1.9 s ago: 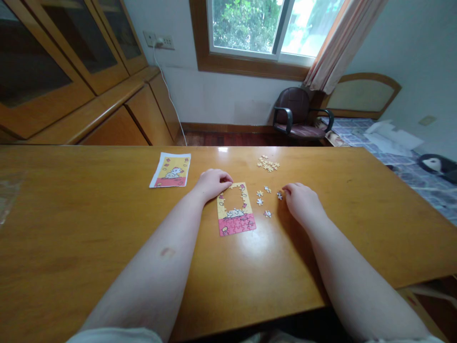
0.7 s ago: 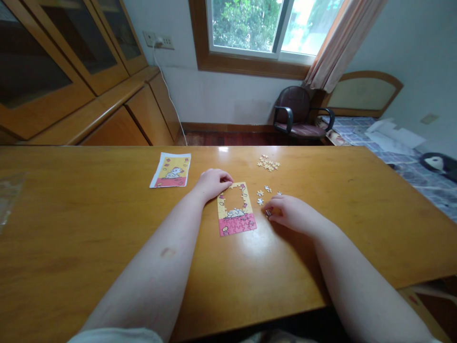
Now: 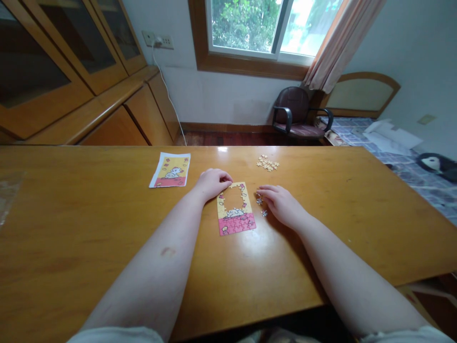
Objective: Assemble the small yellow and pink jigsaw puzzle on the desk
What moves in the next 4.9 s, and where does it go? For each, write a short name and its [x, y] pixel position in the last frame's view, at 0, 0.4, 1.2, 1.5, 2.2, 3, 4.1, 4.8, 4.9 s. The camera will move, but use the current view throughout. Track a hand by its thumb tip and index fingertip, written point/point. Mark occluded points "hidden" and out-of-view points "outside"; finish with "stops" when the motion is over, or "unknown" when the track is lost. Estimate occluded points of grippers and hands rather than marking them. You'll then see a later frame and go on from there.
small jigsaw piece: [257, 194] [260, 195] [264, 195] [267, 198] [272, 202] [241, 217] [241, 212] [235, 215] [237, 213]
right hand: [264, 196]/[255, 194] [265, 196]/[258, 198] [268, 197]/[263, 197] [268, 197]/[271, 200] [274, 205]/[276, 204] [245, 218]/[242, 217] [242, 215]/[242, 214] [235, 218]/[236, 215] [239, 215]/[235, 213]

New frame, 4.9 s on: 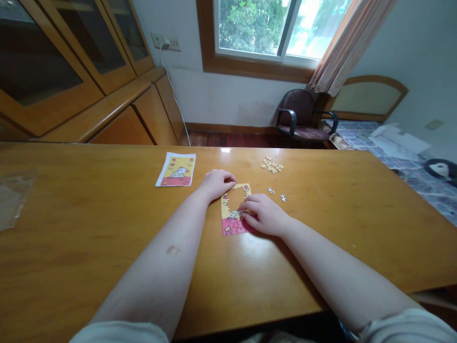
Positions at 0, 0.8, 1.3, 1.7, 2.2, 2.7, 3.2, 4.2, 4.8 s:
small jigsaw piece: [241, 213] [236, 213] [237, 212] [233, 212] [233, 211] [233, 210] stops
right hand: [243, 216]/[239, 214] [239, 219]/[237, 217] [239, 220]/[241, 223] [238, 222]/[236, 222] [237, 223]/[234, 219] [237, 222]/[234, 216] [236, 222]/[233, 213] [237, 220]/[234, 210] [277, 191]/[274, 193]

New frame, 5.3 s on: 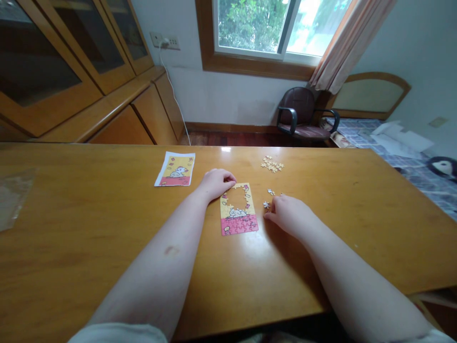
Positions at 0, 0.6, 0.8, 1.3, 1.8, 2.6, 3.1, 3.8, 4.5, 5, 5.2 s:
small jigsaw piece: [267, 214] [262, 213] [262, 214] [258, 212] [246, 210] [241, 211] [236, 206] [236, 203] stops
right hand: [267, 214]/[274, 214] [262, 218]/[266, 215] [262, 219]/[265, 219] [261, 216]/[261, 214] [248, 212]/[248, 212] [243, 222]/[241, 218] [240, 222]/[236, 212] [239, 219]/[237, 206] stops

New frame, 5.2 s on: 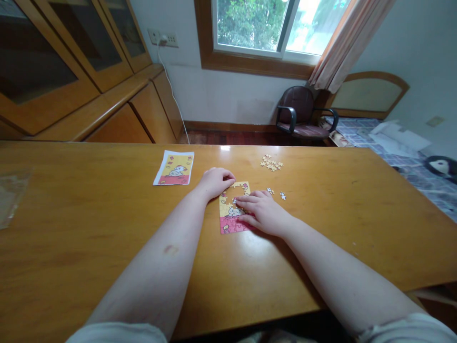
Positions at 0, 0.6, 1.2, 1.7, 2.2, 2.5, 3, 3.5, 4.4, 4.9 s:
small jigsaw piece: hidden hidden [266, 202] [266, 202] [266, 202] [266, 202] [247, 207] [245, 202] [244, 199] [243, 206]
right hand: [237, 219]/[234, 205] [237, 219]/[234, 206] [284, 191]/[279, 191] [283, 197]/[277, 198] [268, 204]/[269, 205] [269, 205]/[269, 205] [251, 207]/[248, 208] [248, 204]/[244, 203] [247, 202]/[243, 202] [246, 206]/[245, 212]

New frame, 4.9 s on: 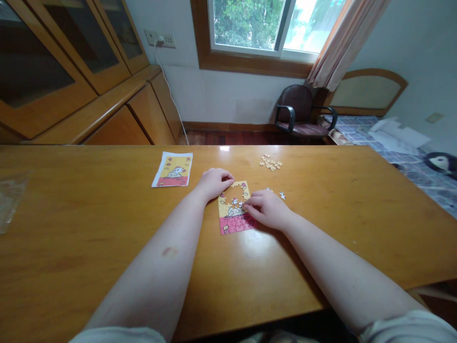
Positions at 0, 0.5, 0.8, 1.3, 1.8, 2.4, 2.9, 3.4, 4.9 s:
small jigsaw piece: hidden hidden hidden [276, 197] [258, 204] [239, 207] [236, 210] [234, 208] [236, 205]
right hand: [245, 207]/[245, 212] [242, 214]/[241, 214] [255, 200]/[256, 202] [277, 197]/[278, 200] [261, 205]/[258, 206] [240, 210]/[239, 211] [237, 221]/[235, 218] [235, 221]/[233, 214] [235, 215]/[234, 203]

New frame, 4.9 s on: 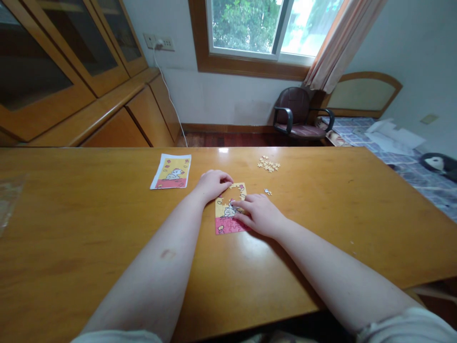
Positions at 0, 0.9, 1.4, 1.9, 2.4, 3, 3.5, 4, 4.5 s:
small jigsaw piece: [268, 191] [268, 191] [268, 191] [268, 191] [268, 191] [268, 191] [268, 191] [267, 192] [255, 199]
right hand: [234, 216]/[232, 204] [232, 220]/[231, 204] [233, 220]/[233, 210] [232, 221]/[232, 210] [234, 214]/[235, 204] [236, 212]/[232, 203] [234, 216]/[231, 211] [269, 190]/[273, 192] [258, 199]/[257, 200]

